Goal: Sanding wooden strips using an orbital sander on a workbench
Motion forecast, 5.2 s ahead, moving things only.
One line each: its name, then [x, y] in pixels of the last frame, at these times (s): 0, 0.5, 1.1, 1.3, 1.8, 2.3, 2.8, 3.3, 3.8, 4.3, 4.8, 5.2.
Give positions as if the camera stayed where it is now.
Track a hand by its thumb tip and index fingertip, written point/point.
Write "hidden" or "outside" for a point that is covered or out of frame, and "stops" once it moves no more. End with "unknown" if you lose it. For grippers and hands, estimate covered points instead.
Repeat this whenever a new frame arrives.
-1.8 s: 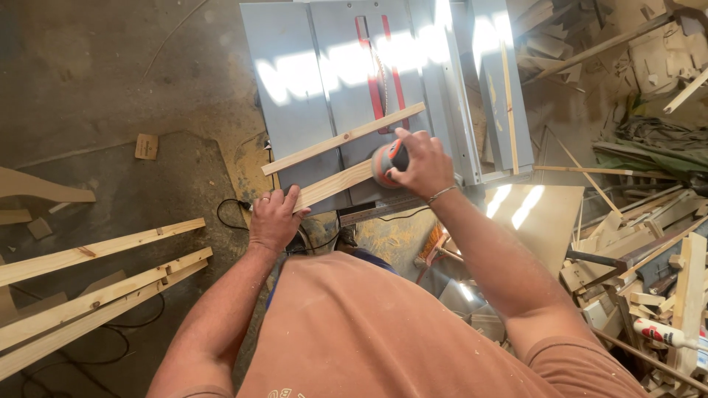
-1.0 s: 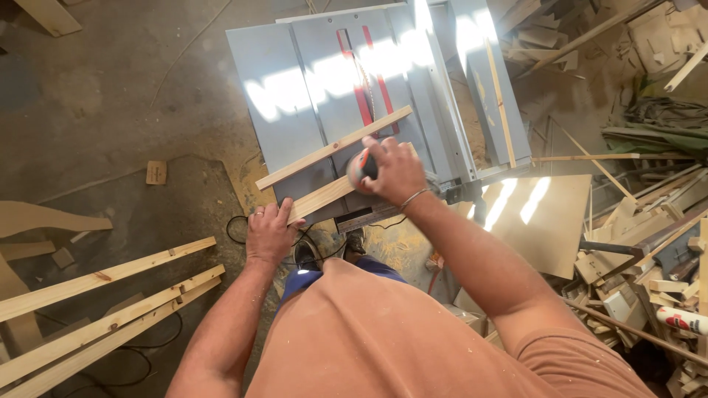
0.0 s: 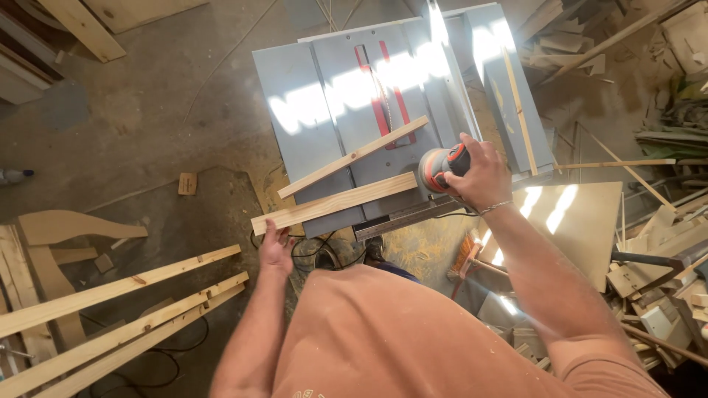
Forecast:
gray and orange orbital sander: [445, 167] [452, 175] [444, 176] [431, 173] [405, 175] [365, 196] [371, 192] [411, 167] [416, 165] [408, 167] [377, 185] [358, 197]
wide pale wooden strip: [335, 203] [278, 257] [343, 211] [351, 206] [343, 211] stops
left hand: [268, 217]/[278, 223] [272, 243]/[275, 238] [387, 195]/[372, 189] [359, 223]/[341, 203] [345, 226]/[323, 217] stops
right hand: [447, 178]/[462, 136] [456, 186]/[474, 144] [446, 190]/[459, 147] [434, 186]/[442, 144] [408, 188]/[412, 147] [368, 213]/[365, 169] [377, 206]/[372, 165] [418, 177]/[421, 137] [420, 174]/[427, 134] [413, 177]/[416, 136] [382, 198]/[378, 156] [362, 213]/[355, 172]

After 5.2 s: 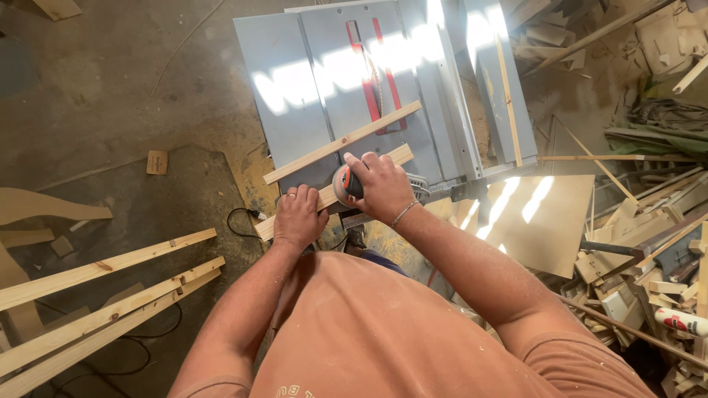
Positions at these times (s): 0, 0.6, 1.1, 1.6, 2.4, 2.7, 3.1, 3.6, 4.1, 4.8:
gray and orange orbital sander: [350, 184] [403, 155] [446, 147] [400, 166] [364, 181] [397, 165] [410, 156] [369, 175] [369, 175] [415, 161]
left hand: [328, 213]/[313, 201] [317, 226]/[310, 198] [322, 219]/[310, 208] [328, 214]/[314, 191] [330, 213]/[315, 192] [329, 213]/[315, 192] [327, 212]/[313, 191] [330, 225]/[314, 192] [323, 223]/[314, 193] [323, 224]/[313, 196]
right hand: [353, 200]/[348, 157] [409, 166]/[413, 125] [449, 159]/[470, 115] [404, 178]/[411, 135] [369, 195]/[368, 152] [401, 176]/[406, 134] [413, 165]/[422, 124] [372, 189]/[371, 147] [373, 190]/[373, 148] [418, 171]/[427, 130]

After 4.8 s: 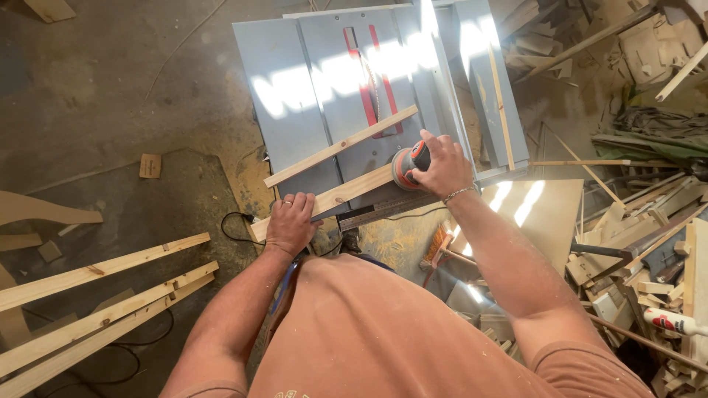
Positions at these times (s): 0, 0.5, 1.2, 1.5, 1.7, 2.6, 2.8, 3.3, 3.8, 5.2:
gray and orange orbital sander: [412, 164] [396, 167] [338, 195] [366, 178] [392, 167] [350, 196] [374, 183] [460, 168] [444, 187] [377, 173]
wide pale wooden strip: [333, 198] [331, 198] [322, 203] [330, 199] [330, 199] [332, 198] [338, 199] [321, 189] [299, 74] [288, 80]
narrow wooden strip with a knot: [342, 146] [342, 146] [342, 146] [342, 146] [342, 146] [342, 146] [342, 146] [342, 146] [342, 146] [352, 189]
left hand: [320, 227]/[311, 198] [321, 226]/[309, 197] [317, 226]/[308, 196] [317, 225]/[309, 196] [319, 227]/[309, 197] [329, 219]/[312, 194] [328, 217]/[311, 196] [298, 220]/[278, 202] [291, 97]/[274, 87] [321, 203]/[308, 200]
right hand: [415, 174]/[423, 133] [401, 179]/[404, 137] [343, 211]/[335, 168] [372, 192]/[371, 150] [398, 180]/[399, 140] [352, 212]/[347, 171] [374, 198]/[374, 159] [459, 182]/[486, 142] [443, 201]/[466, 160] [379, 187]/[383, 143]

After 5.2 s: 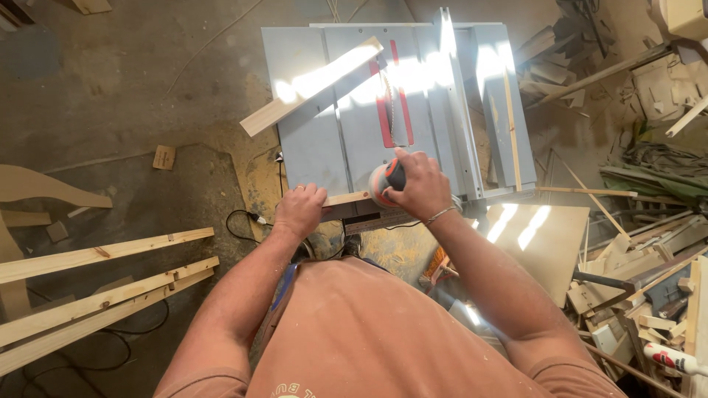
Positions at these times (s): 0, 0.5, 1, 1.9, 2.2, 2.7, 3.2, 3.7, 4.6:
gray and orange orbital sander: [388, 180] [356, 190] [393, 180] [425, 170] [388, 178] [354, 193] [398, 177] [436, 170] [403, 180]
narrow wooden strip with a knot: [361, 196] [336, 198] [362, 194] [364, 193] [361, 195] [413, 182] [364, 195] stops
right hand: [389, 194]/[397, 152] [360, 206]/[360, 162] [397, 193]/[404, 151] [426, 178]/[442, 140] [390, 190]/[399, 150] [357, 209]/[359, 168] [403, 191]/[411, 151] [438, 179]/[453, 142] [404, 191]/[416, 154]

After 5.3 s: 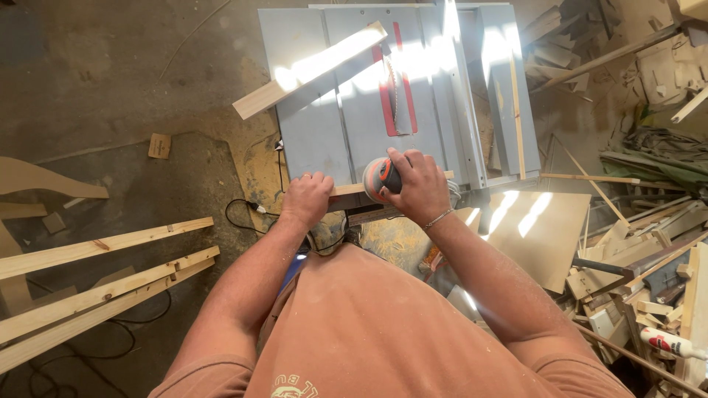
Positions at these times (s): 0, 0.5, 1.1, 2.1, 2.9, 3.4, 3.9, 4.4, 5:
gray and orange orbital sander: [383, 179] [362, 184] [358, 183] [373, 176] [357, 177] [377, 171] [399, 163] [357, 180] [407, 160]
narrow wooden strip with a knot: [358, 188] [339, 188] [336, 187] [348, 184] [335, 185] [353, 181] [366, 180] [333, 186] [366, 177]
right hand: [386, 191]/[391, 151] [367, 199]/[366, 158] [361, 199]/[359, 157] [381, 192]/[382, 146] [362, 195]/[360, 149] [384, 187]/[384, 142] [405, 177]/[410, 132] [360, 200]/[360, 154] [411, 173]/[419, 129]

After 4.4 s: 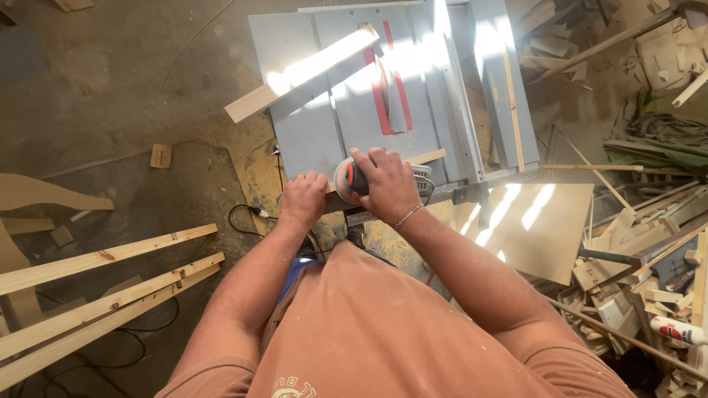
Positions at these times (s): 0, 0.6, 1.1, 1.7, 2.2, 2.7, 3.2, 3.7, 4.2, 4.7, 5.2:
gray and orange orbital sander: [352, 179] [401, 157] [420, 147] [367, 173] [411, 154] [439, 148] [440, 151] [416, 158] [380, 174] [416, 160] [445, 153]
narrow wooden strip with a knot: [331, 187] [363, 176] [364, 177] [344, 183] [364, 179] [365, 179] [365, 178] [364, 179] [352, 184] [369, 181] [369, 181]
left hand: [319, 189]/[318, 190] [333, 197]/[318, 188] [335, 197]/[318, 189] [322, 188]/[319, 189] [333, 197]/[318, 190] [334, 199]/[319, 191] [334, 198]/[320, 189] [334, 199]/[319, 190] [325, 192]/[319, 191] [336, 200]/[321, 191] [337, 200]/[321, 191]
right hand: [356, 199]/[354, 153] [406, 170]/[412, 125] [424, 155]/[438, 113] [371, 189]/[373, 143] [415, 166]/[425, 124] [442, 157]/[458, 117] [443, 159]/[460, 121] [419, 169]/[431, 128] [385, 190]/[388, 146] [421, 174]/[432, 132] [449, 163]/[466, 124]

